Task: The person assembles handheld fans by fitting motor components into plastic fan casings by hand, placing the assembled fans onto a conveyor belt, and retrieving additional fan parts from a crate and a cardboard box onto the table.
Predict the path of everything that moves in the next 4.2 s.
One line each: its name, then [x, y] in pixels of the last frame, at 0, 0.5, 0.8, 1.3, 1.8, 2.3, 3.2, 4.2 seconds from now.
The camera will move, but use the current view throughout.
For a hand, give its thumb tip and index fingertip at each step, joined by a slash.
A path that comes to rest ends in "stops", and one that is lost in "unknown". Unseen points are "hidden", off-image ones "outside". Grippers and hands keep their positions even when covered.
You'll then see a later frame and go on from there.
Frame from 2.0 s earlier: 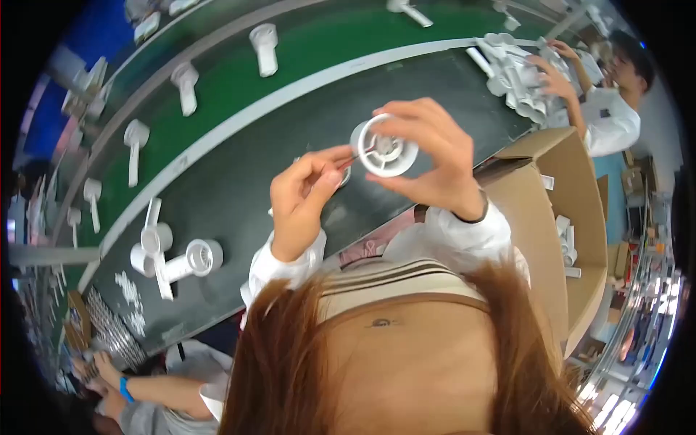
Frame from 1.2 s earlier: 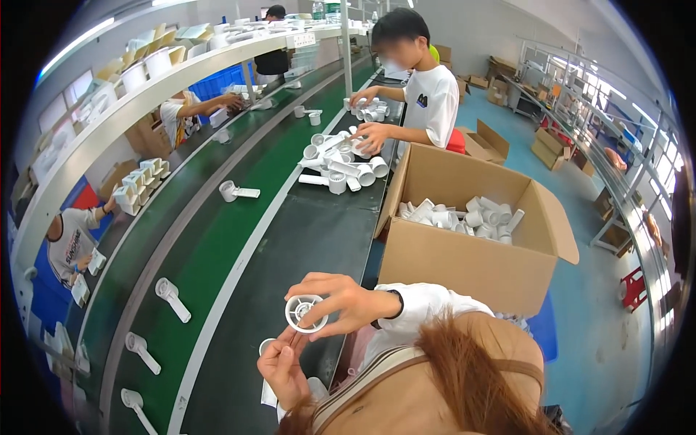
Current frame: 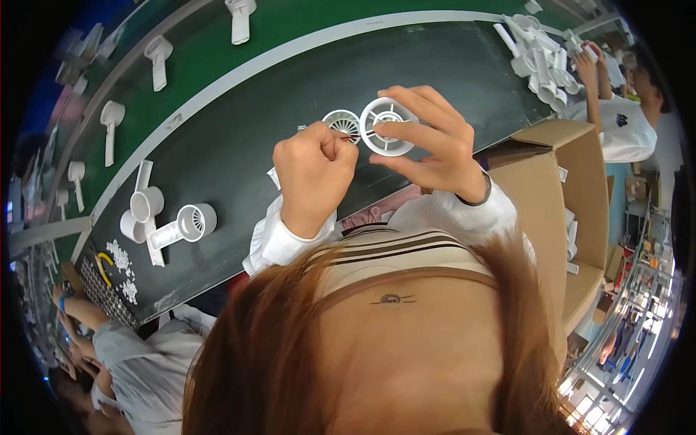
white fan motor module with spoked ring: [388, 126] [394, 112] [384, 107] [355, 120] [352, 121] [348, 119] [348, 124] [355, 139]
white fan casing with handle: [335, 130] [335, 130] [324, 136] [329, 141] [330, 146] [326, 148] [332, 147] [330, 152]
left hand: [339, 142]/[338, 145] [342, 144]/[332, 149] [324, 163]/[303, 139] [330, 164]/[325, 144] [341, 149]/[338, 150] [333, 143]/[328, 144] [334, 148]/[329, 148] [318, 150]/[317, 150]
right hand: [381, 158]/[383, 124] [383, 141]/[390, 114] [379, 131]/[381, 109] [355, 138]/[356, 121] [364, 141]/[353, 122] [350, 141]/[353, 120] [360, 148]/[357, 132] [373, 157]/[362, 144]

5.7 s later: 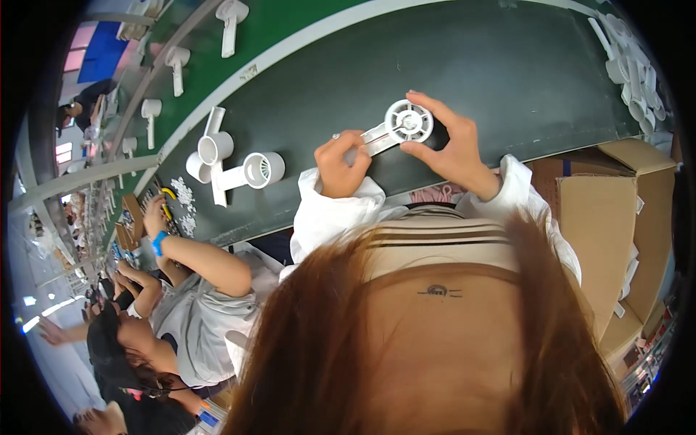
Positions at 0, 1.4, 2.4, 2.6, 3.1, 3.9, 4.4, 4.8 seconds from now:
white fan motor module with spoked ring: [409, 122] [221, 1] stops
white fan casing with handle: [386, 133] [232, 11] stops
left hand: [363, 146]/[361, 145] [499, 385]/[503, 396] [339, 400]/[361, 402] [388, 350]/[405, 355] [577, 221]/[573, 230] [561, 332]/[582, 352] [506, 301]/[518, 297] [499, 271]/[521, 268]
right hand: [407, 146]/[409, 98] [535, 175]/[538, 167] [490, 316]/[496, 313] [520, 362]/[525, 359] [600, 378]/[601, 381] [485, 310]/[481, 316] [492, 309]/[477, 320] [495, 300]/[484, 319]

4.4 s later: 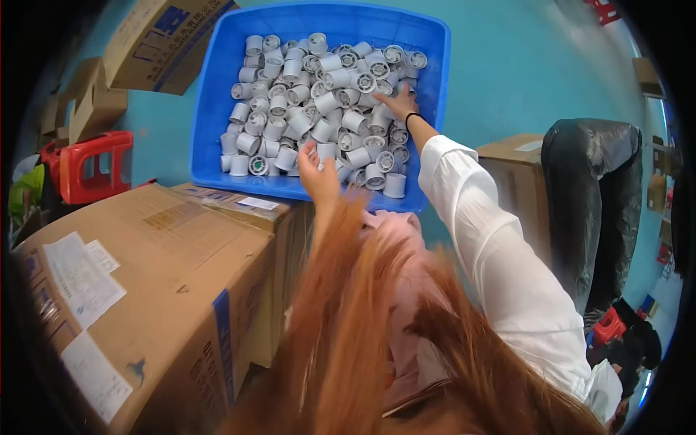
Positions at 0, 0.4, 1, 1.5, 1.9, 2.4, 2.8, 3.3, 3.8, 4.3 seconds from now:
white cylindrical fan motor module: hidden hidden hidden hidden [386, 123] [457, 317] hidden outside outside outside
white cylindrical fan motor module: hidden hidden hidden hidden [410, 118] [536, 257] hidden outside outside outside
left hand: [341, 160]/[315, 143] [335, 167]/[296, 147] [328, 164]/[325, 133] [330, 158]/[329, 146] [329, 149]/[329, 150] [349, 248]/[348, 244] outside outside outside outside
right hand: [374, 98]/[409, 82] [364, 111]/[397, 77] [385, 121]/[401, 83] [392, 144]/[393, 127] [389, 136]/[386, 119] [411, 211]/[422, 213] unknown

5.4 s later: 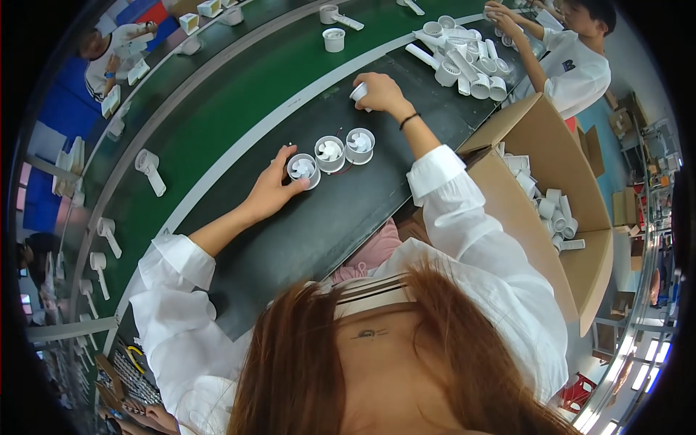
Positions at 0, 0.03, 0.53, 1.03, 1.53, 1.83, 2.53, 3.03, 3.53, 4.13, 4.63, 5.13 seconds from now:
white fan casing with handle: [198, 314] [198, 314] [198, 314] [198, 314] [198, 306] [217, 283] [254, 256] [240, 258] [244, 256] [244, 256] [244, 256] [248, 250]
white cylindrical fan motor module: [361, 94] [365, 91] [384, 147] [398, 118] [384, 120] stops
white fan motor module with spoked ring: [334, 40] [334, 40] [334, 40] [334, 40] [334, 40] [334, 40] [243, 138] [316, 210] [330, 218] [327, 227] [329, 226] [271, 218]
left hand: [304, 178]/[294, 148] [304, 181]/[294, 146] [371, 189]/[378, 131] [343, 254]/[340, 228] [204, 321]/[186, 295] [226, 294]/[209, 283] [259, 271]/[240, 247] [272, 252]/[263, 241] [310, 235]/[310, 228] [309, 250]/[315, 246] [313, 252]/[317, 247] [253, 264]/[230, 250]
right hand: [362, 107]/[357, 83] [364, 107]/[360, 83] [373, 153]/[384, 116] [391, 125]/[399, 100] [364, 124]/[365, 90] [324, 70]/[322, 55] [266, 144]/[249, 150] [324, 236]/[304, 232] [332, 236]/[310, 197] [332, 247]/[320, 229] [333, 248]/[328, 234] [275, 238]/[269, 227]

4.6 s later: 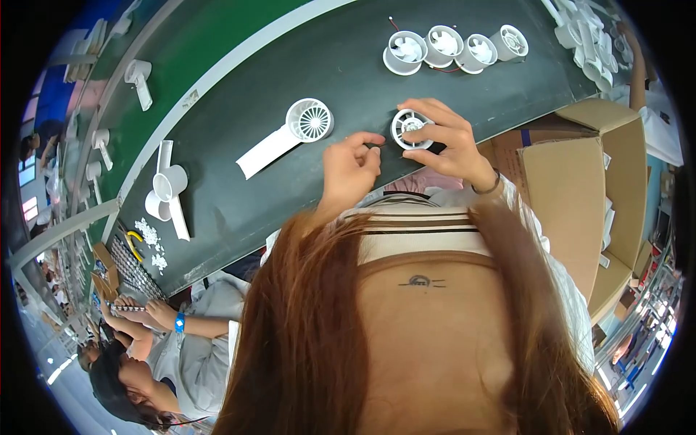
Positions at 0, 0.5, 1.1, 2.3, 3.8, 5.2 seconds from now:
white fan casing with handle: [290, 135] [296, 130] [298, 133] [289, 148] [263, 159] [144, 54]
white fan motor module with spoked ring: [412, 128] [342, 99] [310, 104] [293, 113] [310, 121] [139, 45]
left hand: [378, 150]/[383, 146] [300, 148]/[276, 126] [306, 151]/[292, 138] [309, 133]/[305, 131] [285, 136]/[283, 136] [188, 179]/[156, 159]
right hand: [408, 155]/[411, 137] [348, 123]/[346, 107] [333, 117]/[330, 103] [315, 125]/[315, 105] [341, 126]/[341, 115] [407, 66]/[396, 30]

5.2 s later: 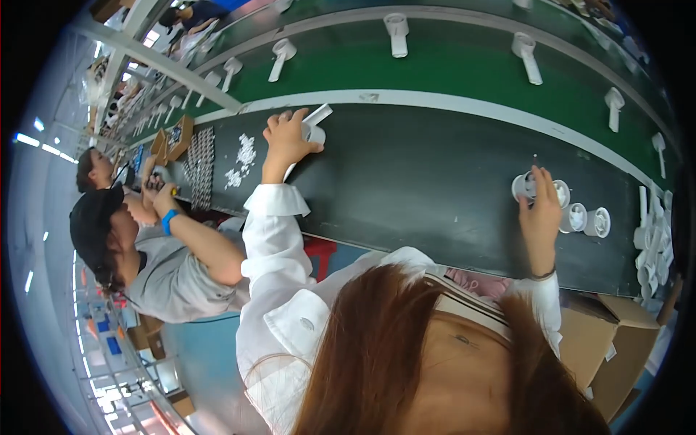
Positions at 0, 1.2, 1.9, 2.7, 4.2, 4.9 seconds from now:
white fan casing with handle: [304, 141] [452, 190] [458, 187] [458, 187] [449, 187] [456, 193]
white fan motor module with green circuit board: [526, 188] [512, 228] [498, 227] [501, 209] [488, 186] [482, 190]
left hand: [318, 147]/[308, 111] [432, 198]/[458, 202] [477, 247]/[497, 217] [466, 205]/[466, 199] [437, 196]/[437, 172] [445, 203]/[446, 188]
right hand: [524, 196]/[534, 166] [504, 237]/[517, 207] [481, 248]/[505, 170] [491, 230]/[498, 190] [486, 203]/[484, 186] [485, 211]/[482, 194]

